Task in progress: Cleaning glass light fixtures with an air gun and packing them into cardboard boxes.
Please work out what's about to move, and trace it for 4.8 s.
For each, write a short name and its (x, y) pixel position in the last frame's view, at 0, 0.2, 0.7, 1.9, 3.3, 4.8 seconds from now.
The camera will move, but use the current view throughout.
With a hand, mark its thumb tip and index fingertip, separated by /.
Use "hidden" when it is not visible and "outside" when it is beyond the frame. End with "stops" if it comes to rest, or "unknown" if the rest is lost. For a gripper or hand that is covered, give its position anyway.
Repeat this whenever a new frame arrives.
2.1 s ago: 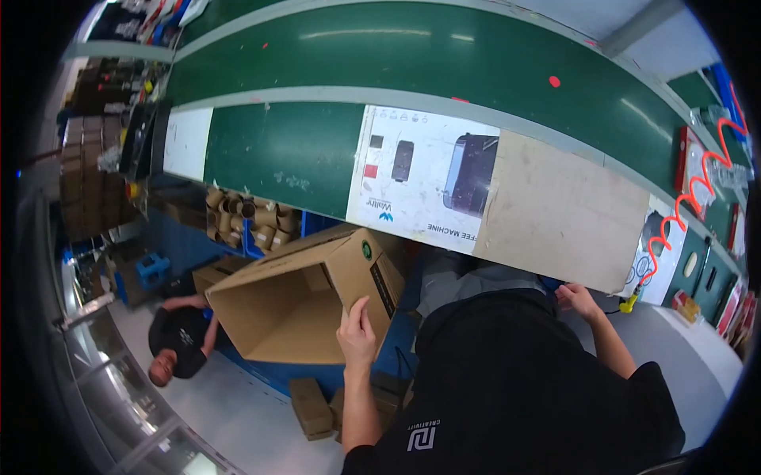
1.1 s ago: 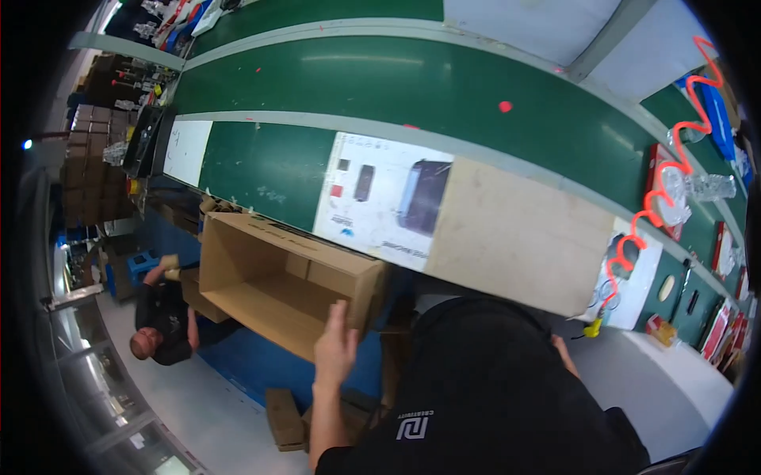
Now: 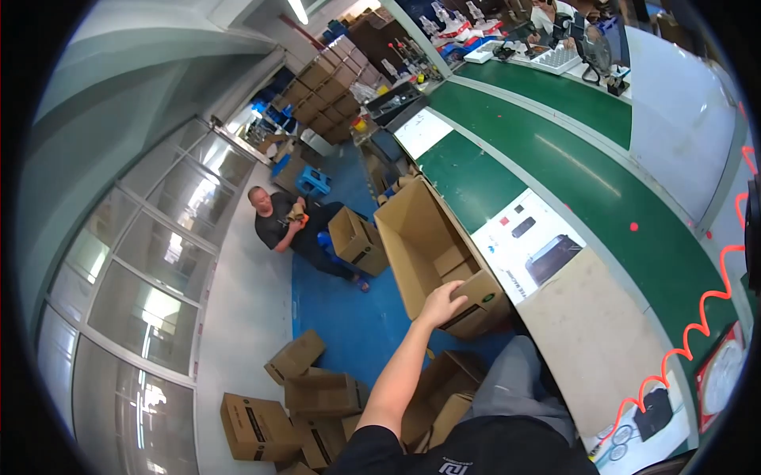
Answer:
yellow air gun with orange coiled hose: (593, 456) (593, 456) (593, 456) hidden (592, 443) (460, 363)
left hand: (465, 297)/(463, 282) (461, 296)/(455, 285) (477, 299)/(478, 287) (452, 294)/(442, 295) (455, 291)/(456, 274) (474, 365)/(474, 360)
right hand: (559, 406)/(559, 406) (549, 413)/(550, 412) (569, 415)/(573, 414) (568, 383)/(563, 383) (588, 437)/(606, 442) (715, 304)/(728, 298)

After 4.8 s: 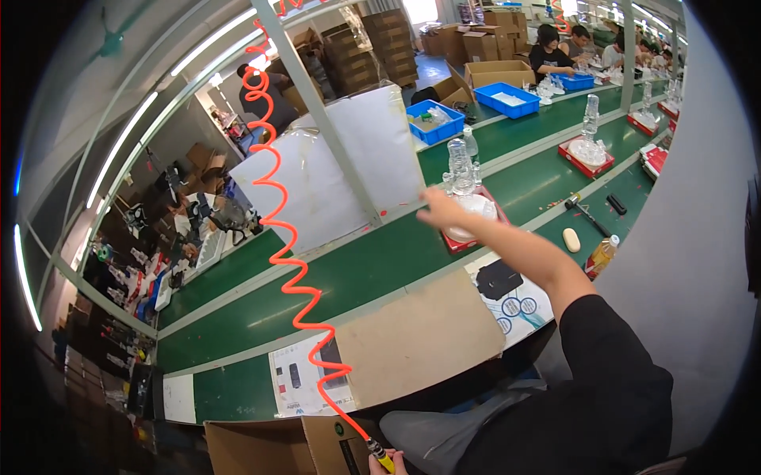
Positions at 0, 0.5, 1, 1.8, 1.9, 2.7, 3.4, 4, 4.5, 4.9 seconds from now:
yellow air gun with orange coiled hose: (385, 462) outside (383, 460) (390, 402) (394, 403) (447, 397) (419, 172) (405, 217) (437, 284) (449, 287)
glass light fixture on red square base: (468, 204) (464, 208) (464, 213) (431, 303) stops
left hand: (396, 452)/(390, 451) (398, 469)/(396, 471) (392, 450)/(389, 450) (400, 393)/(398, 390) (402, 394)/(400, 391) (444, 406)/(440, 389) (434, 415)/(431, 412) stops
right hand: (420, 215)/(421, 200) (457, 166)/(456, 143) (470, 196)/(481, 175) (411, 268)/(424, 244) (409, 266)/(419, 237) (430, 409)/(420, 379) (389, 142)/(378, 146) (365, 189)/(368, 193) (416, 273)/(413, 265) (432, 275)/(433, 274)

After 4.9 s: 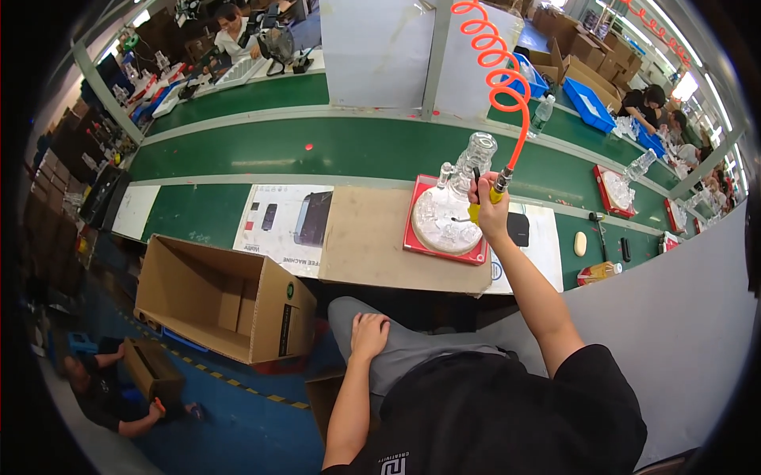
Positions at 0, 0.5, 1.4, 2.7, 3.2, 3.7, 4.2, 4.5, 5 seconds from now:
yellow air gun with orange coiled hose: (487, 201) (475, 201) (512, 200) (496, 230) (479, 230) (518, 225) (522, 193) (524, 204) (520, 242)
right hand: (480, 180)/(480, 181) (467, 180)/(468, 181) (515, 176)/(513, 180) (499, 208)/(493, 216) (477, 210)/(473, 217) (524, 202)/(520, 212) (528, 169)/(522, 179) (530, 180)/(523, 191) (527, 218)/(522, 230)

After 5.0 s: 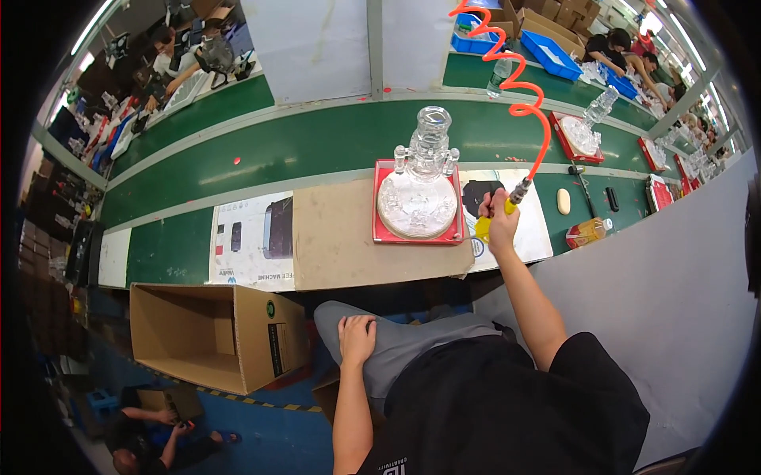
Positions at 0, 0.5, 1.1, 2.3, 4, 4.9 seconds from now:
yellow air gun with orange coiled hose: (496, 216) (393, 314) (314, 314) (326, 315) (336, 307) (338, 295)
glass light fixture on red square base: (420, 192) (420, 192) (417, 192) (418, 193) (419, 264) (420, 264)
left hand: (374, 323)/(373, 319) (412, 339)/(399, 322) (341, 325)/(340, 325) (348, 329)/(348, 328) (360, 321)/(360, 322) (356, 310)/(359, 314)
right hand: (499, 189)/(495, 202) (383, 314)/(378, 310) (448, 232)/(457, 228) (441, 247)/(445, 234) (470, 259)/(473, 262) (466, 265)/(473, 265)

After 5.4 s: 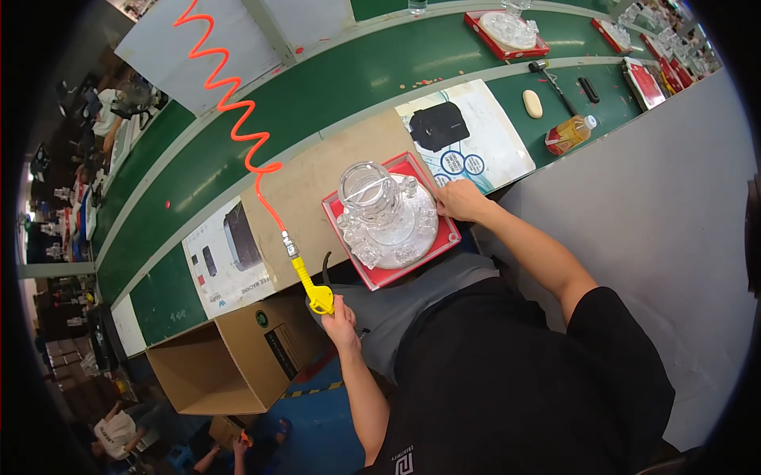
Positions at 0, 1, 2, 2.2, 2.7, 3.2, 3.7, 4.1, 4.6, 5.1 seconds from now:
yellow air gun with orange coiled hose: (313, 289) (311, 292) (312, 291) (314, 290) (313, 294) (312, 294) (308, 287) (304, 281) (323, 202) (328, 186)
right hand: (440, 205)/(449, 202) (466, 203)/(466, 213) (472, 230)/(472, 221) (449, 223)/(446, 214) (447, 218)/(449, 213) (467, 212)/(473, 213) (502, 229)/(507, 229) (465, 209)/(467, 196) (388, 206)/(393, 148) (356, 201)/(365, 144)

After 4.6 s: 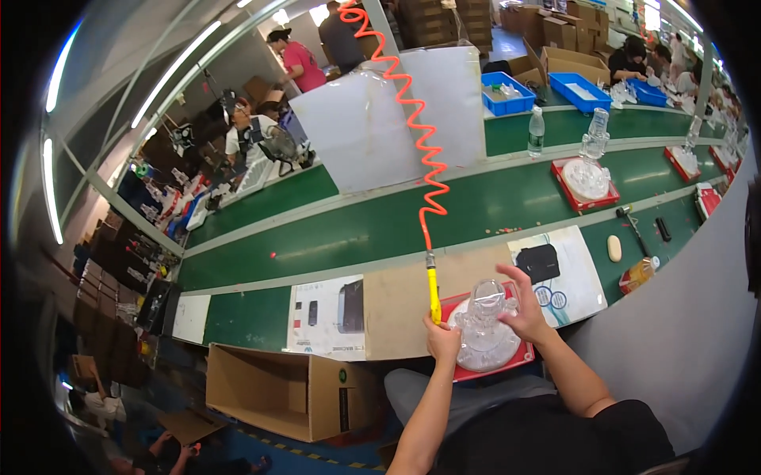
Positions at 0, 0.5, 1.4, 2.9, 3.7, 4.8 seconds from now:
large open cardboard box: (293, 392) (293, 392) (293, 392) (293, 392) (293, 392) (312, 395)
yellow air gun with orange coiled hose: (435, 302) (442, 291) (443, 309) (406, 310) (541, 320) (320, 334)
glass light fixture on red square base: (485, 329) (486, 327) (483, 317) (441, 315) (444, 315) (214, 375)
left hand: (456, 325)/(428, 313) (449, 316)/(438, 303) (478, 331)/(446, 329) (418, 344)/(404, 333) (447, 277)/(408, 255) (142, 417)/(140, 422)
right hand: (492, 313)/(506, 272) (470, 304)/(488, 265) (489, 356)/(510, 317) (474, 371)/(466, 343) (525, 318)/(526, 295) (308, 357)/(319, 332)

